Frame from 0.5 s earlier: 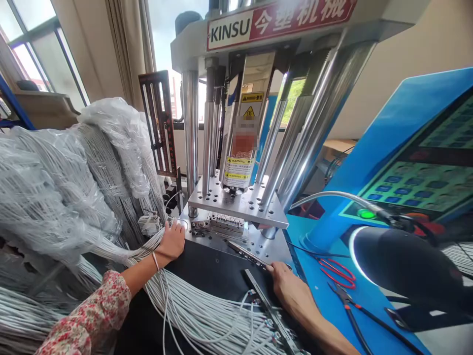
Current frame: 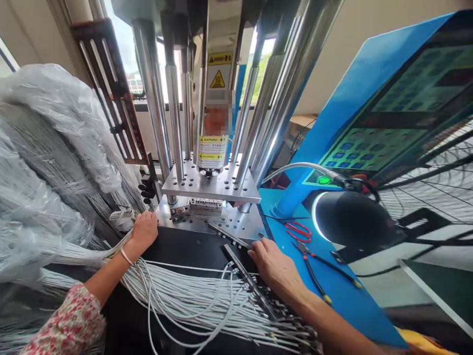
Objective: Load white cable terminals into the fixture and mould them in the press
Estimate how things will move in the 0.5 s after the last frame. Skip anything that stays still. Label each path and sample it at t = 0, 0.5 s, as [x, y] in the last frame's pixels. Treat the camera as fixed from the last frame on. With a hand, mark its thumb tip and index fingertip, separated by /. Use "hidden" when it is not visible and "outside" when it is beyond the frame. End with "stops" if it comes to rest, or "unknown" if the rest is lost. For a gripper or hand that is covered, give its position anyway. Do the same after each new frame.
slotted metal fixture bar: [248, 279] [243, 261]
small bunch of white cables: [228, 291] [224, 278]
left hand: [157, 222]/[158, 221] [229, 264]/[230, 269]
right hand: [252, 255]/[254, 258] [267, 291]/[259, 283]

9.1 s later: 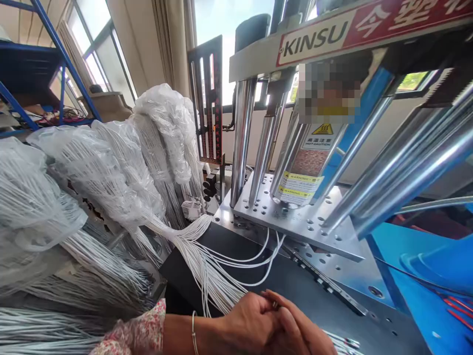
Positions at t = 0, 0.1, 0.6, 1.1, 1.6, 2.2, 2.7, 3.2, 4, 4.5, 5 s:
slotted metal fixture bar: [325, 281] [325, 281] [314, 274] [293, 273] [289, 274] [286, 275] [291, 276] [280, 274] [284, 274] [273, 274] [279, 274]
small bunch of white cables: [268, 314] [266, 316] [250, 293] [259, 300] [262, 304] [262, 305] [247, 287] [256, 304] [252, 298] stops
left hand: [291, 312]/[283, 332] [285, 310]/[282, 328] [280, 291]/[280, 306] [303, 306]/[294, 321] [306, 307]/[297, 323] [305, 309]/[298, 325] [280, 283]/[277, 293] [303, 305]/[292, 315] [289, 288]/[287, 301] [284, 287]/[286, 301] [271, 273]/[270, 282]

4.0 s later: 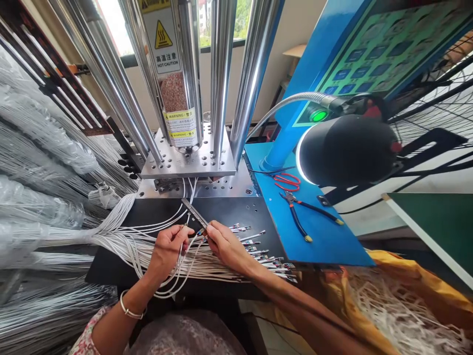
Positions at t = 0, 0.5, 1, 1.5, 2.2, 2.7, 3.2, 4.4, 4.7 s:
slotted metal fixture bar: hidden hidden hidden hidden hidden hidden hidden [208, 200] [217, 203]
slotted metal fixture bar: [197, 216] [191, 221] [196, 217] [191, 222] [218, 227] [222, 235] [222, 235] [222, 235] [225, 239]
small bunch of white cables: [188, 193] [188, 193] [188, 193] [188, 193] [188, 193] [184, 192] [178, 196] [124, 200] [114, 213]
small bunch of white cables: [188, 245] [186, 248] [186, 246] [185, 249] [209, 250] stops
left hand: [192, 228]/[195, 237] [188, 229]/[194, 238] [179, 224]/[183, 230] [182, 226]/[189, 235] [179, 189]/[180, 195] [188, 181]/[195, 189] [186, 194]/[188, 205] [148, 186]/[142, 178] [146, 214]/[140, 196]
right hand: [207, 226]/[212, 240] [204, 231]/[210, 244] [206, 228]/[211, 242] [204, 232]/[209, 246] [224, 240]/[231, 254] unknown

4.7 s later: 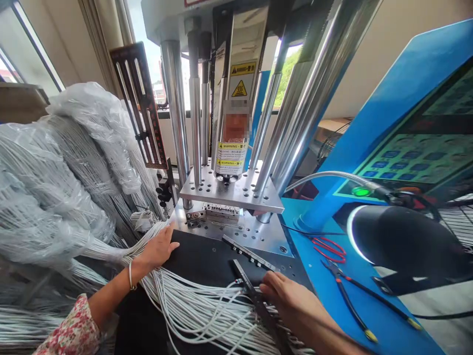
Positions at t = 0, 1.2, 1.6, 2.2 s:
small bunch of white cables: [233, 311] [214, 231] stops
left hand: [178, 244]/[176, 225] [222, 213]/[225, 222] [223, 211]/[227, 223] [205, 233]/[203, 240]

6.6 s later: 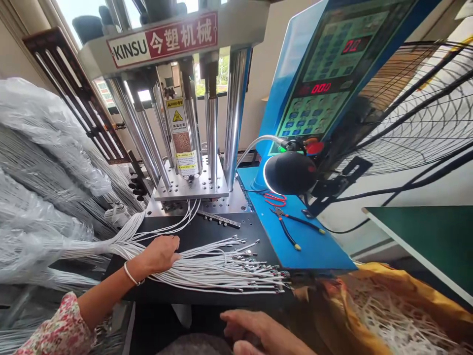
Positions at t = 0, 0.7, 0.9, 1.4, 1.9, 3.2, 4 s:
slotted metal fixture bar: [219, 219] [219, 219] [219, 219] [219, 219] [219, 219] [197, 226] [194, 226]
small bunch of white cables: [181, 253] [182, 234] [182, 228] [198, 265] [192, 264] [190, 249] [187, 251]
left hand: [179, 253]/[177, 250] [178, 235]/[175, 242] [177, 228]/[173, 237] [198, 275]/[199, 288] [200, 247]/[200, 266] [198, 242]/[198, 253] [194, 239]/[195, 250]

